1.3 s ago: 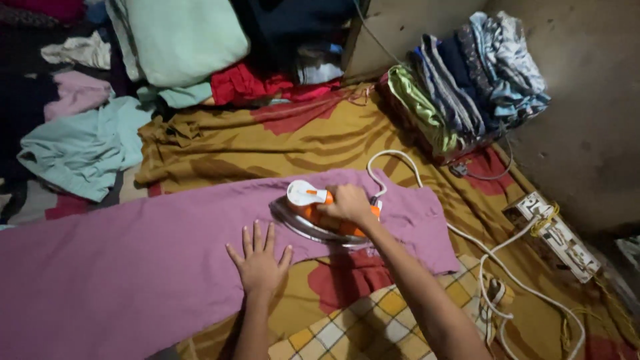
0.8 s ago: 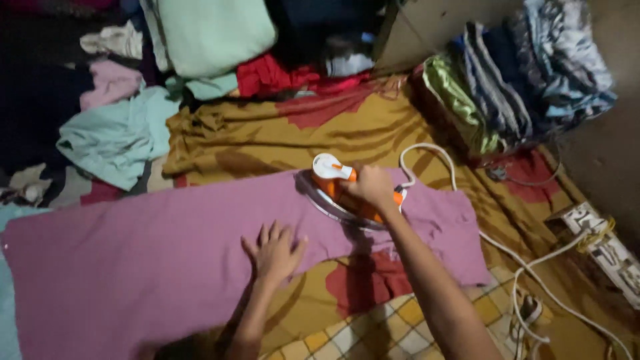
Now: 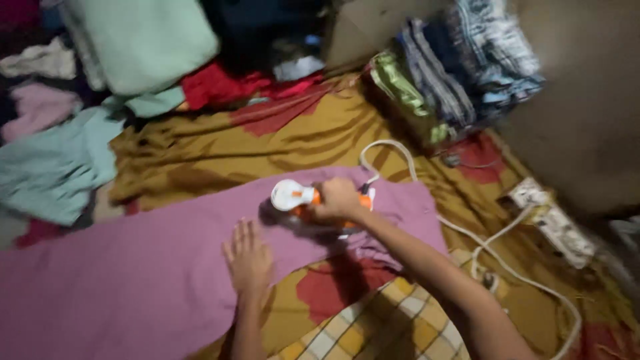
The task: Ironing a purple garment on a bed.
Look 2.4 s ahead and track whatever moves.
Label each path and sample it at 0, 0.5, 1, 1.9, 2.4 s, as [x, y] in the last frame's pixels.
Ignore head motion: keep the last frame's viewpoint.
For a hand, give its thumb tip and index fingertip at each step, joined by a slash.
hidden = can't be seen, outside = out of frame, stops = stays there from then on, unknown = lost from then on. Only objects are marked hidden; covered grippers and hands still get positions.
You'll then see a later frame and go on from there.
orange and white electric iron: [318, 208] [336, 231] [329, 206] [353, 206] [352, 196]
right hand: [311, 206]/[319, 193] [331, 222]/[339, 212] [320, 194]/[332, 182] [344, 195]/[355, 186] [346, 182]/[354, 175]

